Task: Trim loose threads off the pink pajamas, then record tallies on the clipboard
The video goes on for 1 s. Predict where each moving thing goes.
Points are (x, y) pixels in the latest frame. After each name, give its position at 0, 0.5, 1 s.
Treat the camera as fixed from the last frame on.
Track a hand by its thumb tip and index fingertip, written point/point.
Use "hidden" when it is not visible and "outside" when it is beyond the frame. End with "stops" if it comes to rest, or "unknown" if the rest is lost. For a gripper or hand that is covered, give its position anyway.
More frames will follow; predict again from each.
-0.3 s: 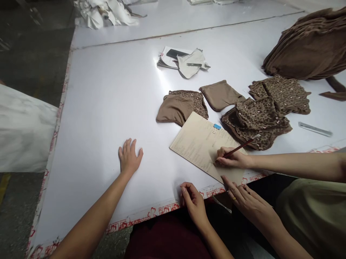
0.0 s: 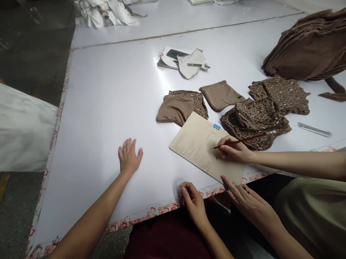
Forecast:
red and black pencil: (241, 141) (211, 163) (226, 138)
right hand: (183, 188)/(181, 189) (220, 165)/(221, 162) (218, 144)/(222, 140)

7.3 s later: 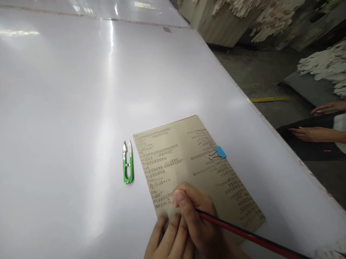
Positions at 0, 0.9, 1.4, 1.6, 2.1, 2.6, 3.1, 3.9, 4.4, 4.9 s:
red and black pencil: (242, 232) (200, 205) (198, 206) (199, 206) (199, 205) (198, 206) (199, 205) (200, 206) (203, 205) (202, 204)
left hand: (190, 236)/(193, 228) (179, 225)/(183, 213) stops
right hand: (181, 194)/(184, 210) (173, 184)/(178, 205) (173, 185)/(176, 204) (172, 185)/(176, 206) (174, 183)/(177, 204) (172, 185)/(176, 205) (173, 186)/(177, 206) (174, 185)/(177, 205) (180, 181)/(181, 202) (176, 183)/(178, 202)

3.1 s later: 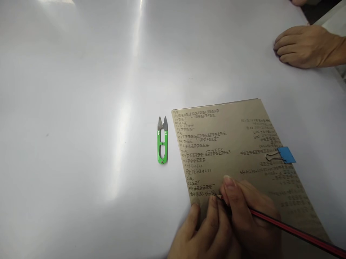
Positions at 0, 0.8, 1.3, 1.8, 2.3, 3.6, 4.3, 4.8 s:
red and black pencil: (282, 225) (282, 226) (292, 228) (288, 225) (288, 224) (290, 234) (301, 236) hidden
left hand: (230, 233)/(231, 220) (230, 235)/(232, 221) (230, 233)/(232, 218) (231, 233)/(232, 219) (230, 233)/(231, 219) (234, 235)/(234, 219) (235, 237)/(235, 222) outside
right hand: (227, 184)/(229, 209) (228, 183)/(229, 208) (240, 181)/(237, 206) (233, 182)/(231, 205) (231, 180)/(230, 207) (238, 187)/(237, 212) (260, 189)/(249, 213) unknown

